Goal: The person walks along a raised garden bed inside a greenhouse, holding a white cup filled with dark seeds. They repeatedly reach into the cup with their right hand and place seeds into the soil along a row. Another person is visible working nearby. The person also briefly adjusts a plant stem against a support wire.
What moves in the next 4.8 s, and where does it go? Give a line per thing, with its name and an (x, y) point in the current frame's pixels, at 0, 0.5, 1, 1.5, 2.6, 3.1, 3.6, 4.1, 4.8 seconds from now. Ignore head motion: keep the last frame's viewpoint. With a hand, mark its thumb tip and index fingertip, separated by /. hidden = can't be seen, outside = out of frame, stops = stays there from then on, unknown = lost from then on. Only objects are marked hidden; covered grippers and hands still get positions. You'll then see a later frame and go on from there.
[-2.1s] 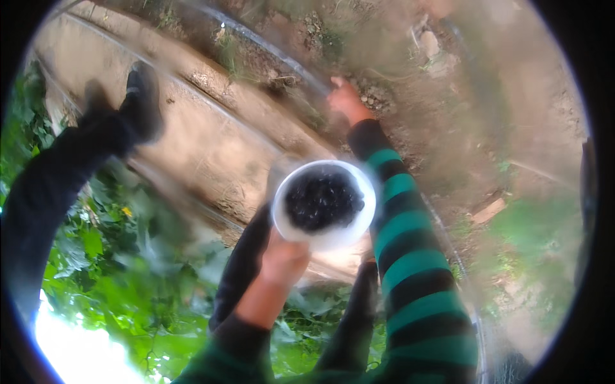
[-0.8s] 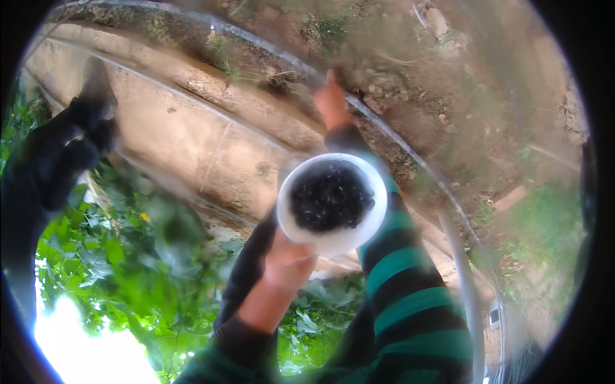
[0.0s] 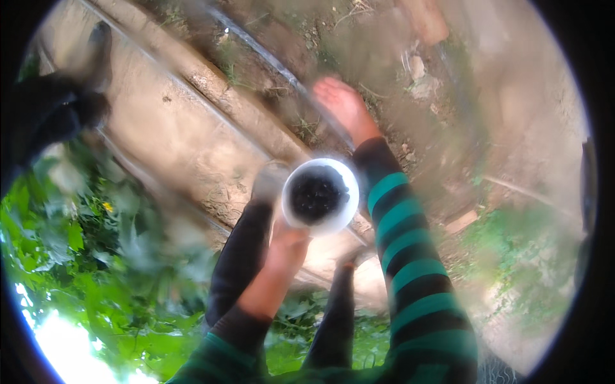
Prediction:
white cup of dark seeds: (320, 196) (308, 195) (306, 194) (304, 198) (336, 363) outside outside hidden hidden
left hand: (306, 228)/(305, 192) (296, 230)/(297, 193) (292, 231)/(294, 190) (290, 234)/(294, 194) (310, 382)/(322, 348) outside outside outside unknown
right hand: (333, 83)/(325, 80) (300, 50)/(299, 46) (294, 48)/(293, 43) (290, 49)/(289, 45) outside outside unknown

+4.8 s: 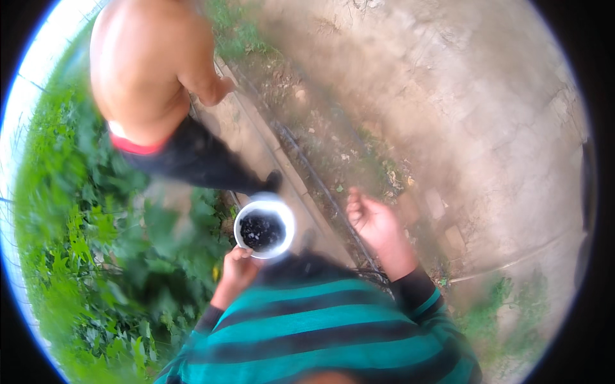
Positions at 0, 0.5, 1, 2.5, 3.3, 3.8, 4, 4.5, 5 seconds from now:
white cup of dark seeds: (264, 228) (240, 165) (257, 147) (271, 158) (270, 160) (275, 160) stops
left hand: (248, 252)/(257, 232) (220, 179)/(234, 168) (233, 152)/(247, 154) (250, 164)/(260, 163) stops
right hand: (363, 194)/(355, 191) (410, 184)/(407, 177) (402, 210)/(403, 202) (416, 234)/(417, 226) (407, 231)/(408, 224) (404, 231)/(405, 226) (403, 229)/(404, 223) (400, 227)/(401, 221) (397, 228)/(397, 223)

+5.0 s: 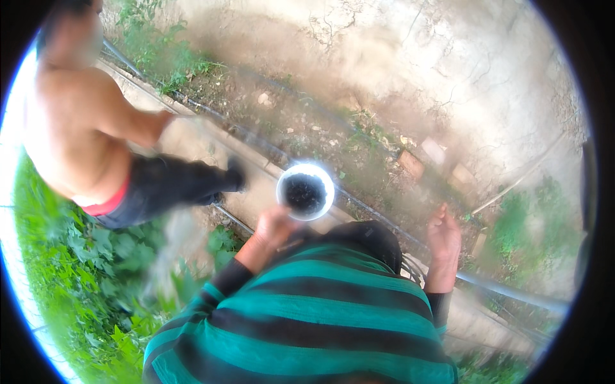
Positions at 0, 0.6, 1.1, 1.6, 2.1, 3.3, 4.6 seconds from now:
right hand: (446, 209)/(445, 205) (444, 208)/(443, 204) (444, 207)/(442, 202) (445, 206)/(442, 199) (442, 207)/(440, 201) (442, 209)/(438, 200) (436, 202)/(434, 198)

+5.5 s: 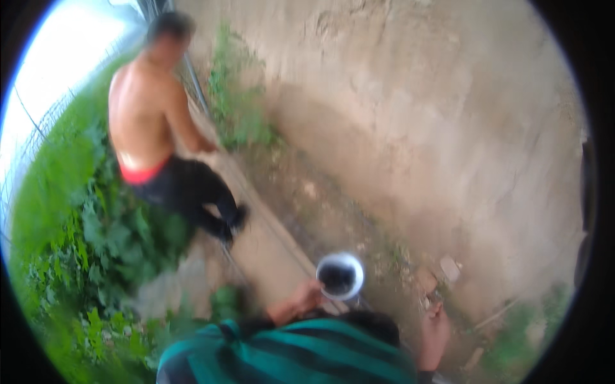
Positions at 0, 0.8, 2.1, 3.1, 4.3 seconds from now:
white cup of dark seeds: (339, 276) (338, 279) (341, 277) (341, 278) (342, 263)
left hand: (321, 285)/(328, 284) (320, 287)/(332, 281) (323, 286)/(335, 280) (322, 286)/(334, 280) (329, 274)/(337, 257)
right hand: (441, 306)/(441, 301) (446, 306)/(445, 304) (445, 307)/(444, 304) (445, 307)/(445, 304) (452, 339)/(451, 334)

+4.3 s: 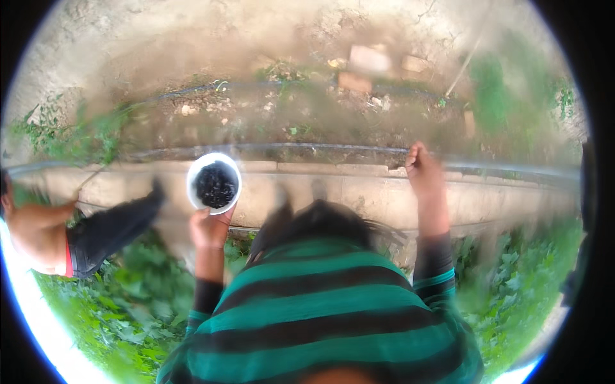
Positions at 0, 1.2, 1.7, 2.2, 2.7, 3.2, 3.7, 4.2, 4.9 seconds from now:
white cup of dark seeds: (214, 183) (271, 144) (280, 159) (278, 161) (278, 160) (276, 159) (270, 158) (266, 158) (239, 155)
left hand: (209, 211)/(209, 179) (263, 153)/(267, 144) (272, 166)/(275, 159) (270, 168)/(274, 162) (270, 166)/(275, 161) (268, 166)/(272, 161) (261, 166)/(265, 161) (258, 168)/(262, 163) (234, 165)/(239, 159)
right hand: (423, 148)/(418, 143) (321, 143)/(318, 144) (316, 146)/(317, 146) (312, 142)/(311, 144) (312, 144)/(312, 144) (292, 143)/(292, 142) (281, 142)/(281, 140) (275, 138)/(274, 137) (251, 137)/(252, 136)

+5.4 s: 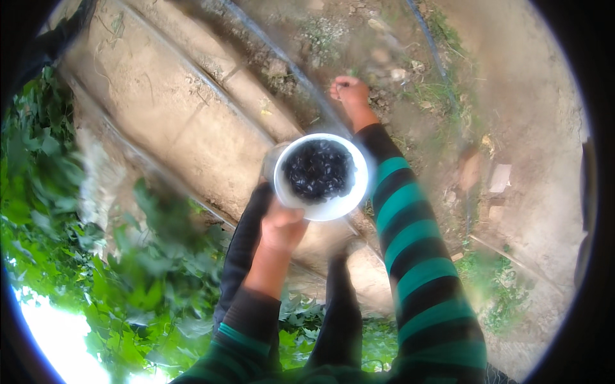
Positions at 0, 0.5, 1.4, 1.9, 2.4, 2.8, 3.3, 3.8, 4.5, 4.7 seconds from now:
white cup of dark seeds: (321, 177) (319, 178) (312, 165) (311, 160) (319, 165) (320, 180) (320, 176) (315, 173) (253, 354) (214, 356)
left hand: (299, 212)/(305, 165) (298, 214)/(304, 166) (290, 207)/(298, 164) (290, 203)/(297, 166) (297, 213)/(304, 170) (298, 224)/(306, 178) (299, 220)/(305, 176) (296, 218)/(302, 172) (243, 374)/(241, 344) (210, 376)/(207, 346)
right hand: (335, 83)/(334, 80) (333, 83)/(332, 83) (302, 26)/(300, 23) (297, 23)/(297, 21) (296, 19)/(298, 18) (293, 23)/(297, 19) (293, 17)/(300, 16) (337, 57)/(331, 59) (432, 307)/(429, 306) (431, 316)/(427, 317)

